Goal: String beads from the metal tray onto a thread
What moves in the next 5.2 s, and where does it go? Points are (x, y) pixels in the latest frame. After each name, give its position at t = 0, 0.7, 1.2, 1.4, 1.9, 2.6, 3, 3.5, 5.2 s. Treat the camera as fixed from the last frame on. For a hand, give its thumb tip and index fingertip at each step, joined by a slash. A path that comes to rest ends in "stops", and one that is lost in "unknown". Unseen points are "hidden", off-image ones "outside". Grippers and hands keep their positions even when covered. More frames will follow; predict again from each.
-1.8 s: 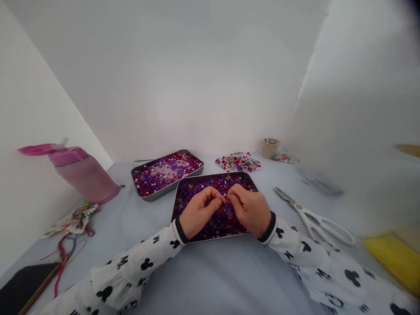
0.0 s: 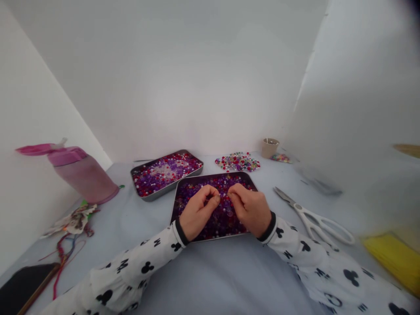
white-handled scissors: (312, 218) (312, 218) (312, 218) (312, 218) (312, 218) (312, 218) (312, 218) (312, 218) (330, 241)
strand of threaded beads: (222, 205) (223, 207) (222, 210) (217, 209) (214, 207) (216, 206) (215, 207) (209, 195) (207, 198)
left hand: (221, 197)/(220, 202) (226, 204)/(227, 203) (223, 204)/(224, 205) (220, 200)/(220, 200) (222, 193)/(218, 194) (222, 195)/(221, 196) (220, 198)/(219, 196) (216, 194)/(215, 194) (212, 186)/(211, 188)
right hand: (231, 194)/(229, 198) (230, 198)/(226, 203) (231, 197)/(225, 201) (233, 191)/(229, 194) (242, 182)/(239, 173) (228, 199)/(223, 200) (226, 200)/(222, 199) (308, 205)/(305, 202) (329, 234)/(320, 234)

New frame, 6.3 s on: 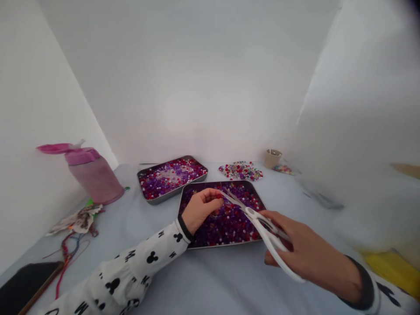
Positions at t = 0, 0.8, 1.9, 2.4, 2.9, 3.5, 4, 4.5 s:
white-handled scissors: (262, 229) (264, 226) (267, 231) (266, 232) (261, 231) (258, 236) (258, 242) (258, 242)
strand of threaded beads: (220, 203) (225, 209) (228, 213) (227, 214) (226, 213) (225, 215) stops
left hand: (226, 202)/(223, 198) (230, 206)/(228, 203) (233, 210)/(230, 211) (230, 211)/(229, 212) (231, 207)/(225, 211) (228, 209)/(224, 211) (230, 211)/(227, 214) (230, 212)/(227, 214)
right hand: (273, 257)/(258, 221) (267, 248)/(253, 227) (266, 248)/(255, 233) (262, 244)/(255, 237) (263, 242)/(258, 241) (256, 254)/(246, 237) (253, 253)/(242, 240) (253, 255)/(242, 242)

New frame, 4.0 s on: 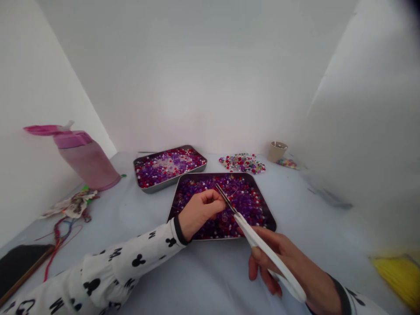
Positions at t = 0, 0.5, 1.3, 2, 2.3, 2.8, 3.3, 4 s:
white-handled scissors: (254, 239) (254, 239) (255, 238) (253, 236) (254, 234) (285, 200) (276, 206) (280, 208)
left hand: (226, 204)/(222, 207) (226, 206)/(222, 208) (226, 206)/(221, 208) (226, 206)/(222, 207) (227, 203)/(222, 205) (225, 196)/(220, 201) (216, 187)/(223, 194) (226, 199)/(230, 199)
right hand: (248, 251)/(238, 234) (247, 252)/(237, 237) (249, 250)/(238, 238) (248, 248)/(238, 239) (249, 248)/(239, 235) (277, 206)/(276, 194) (285, 207)/(285, 197) (270, 214)/(266, 205)

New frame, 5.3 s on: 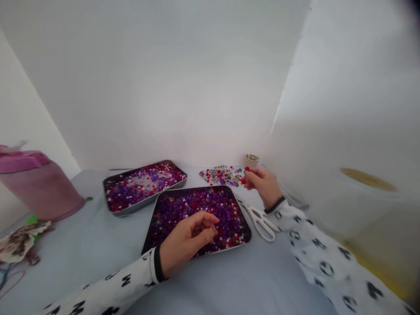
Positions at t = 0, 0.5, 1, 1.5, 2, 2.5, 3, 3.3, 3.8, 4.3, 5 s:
white-handled scissors: (258, 219) (258, 219) (251, 209) (267, 212) (268, 211) (272, 216) stops
strand of threaded beads: (245, 179) (232, 180) stops
left hand: (218, 230)/(219, 225) (216, 232)/(219, 232) (233, 305)/(245, 306) (230, 279)/(235, 282) (232, 291)/(237, 295) outside outside outside outside outside outside
right hand: (244, 174)/(244, 175) (260, 195)/(258, 192) (246, 211)/(247, 203) (262, 212)/(256, 205) (264, 209)/(259, 205) (231, 219)/(224, 213) (199, 228)/(205, 206) (172, 246)/(175, 219) (186, 245)/(183, 246) (217, 194)/(215, 193) (189, 223)/(187, 220)

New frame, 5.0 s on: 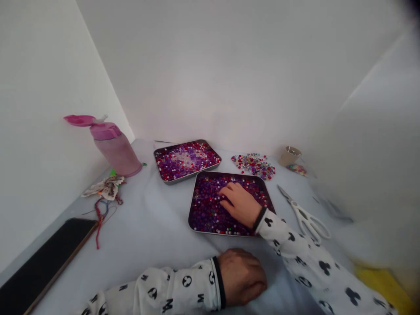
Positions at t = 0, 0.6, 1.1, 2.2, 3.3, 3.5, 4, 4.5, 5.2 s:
right hand: (222, 202)/(220, 198) (239, 226)/(235, 206) (220, 211)/(219, 199) (246, 195)/(248, 196) (235, 198)/(225, 193) (228, 216)/(217, 218) (227, 219)/(210, 214) (242, 201)/(229, 198) (232, 210)/(217, 208)

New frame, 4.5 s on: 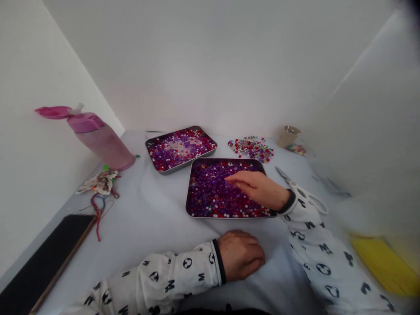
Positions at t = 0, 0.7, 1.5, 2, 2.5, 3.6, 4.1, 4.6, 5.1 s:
thin clear thread: hidden hidden hidden (195, 191) (201, 188) (298, 234) (250, 210) (242, 211) (277, 212)
right hand: (237, 185)/(224, 183) (228, 195)/(214, 194) (206, 208)/(201, 209) (200, 195)/(196, 193) (210, 187)/(203, 185) unknown

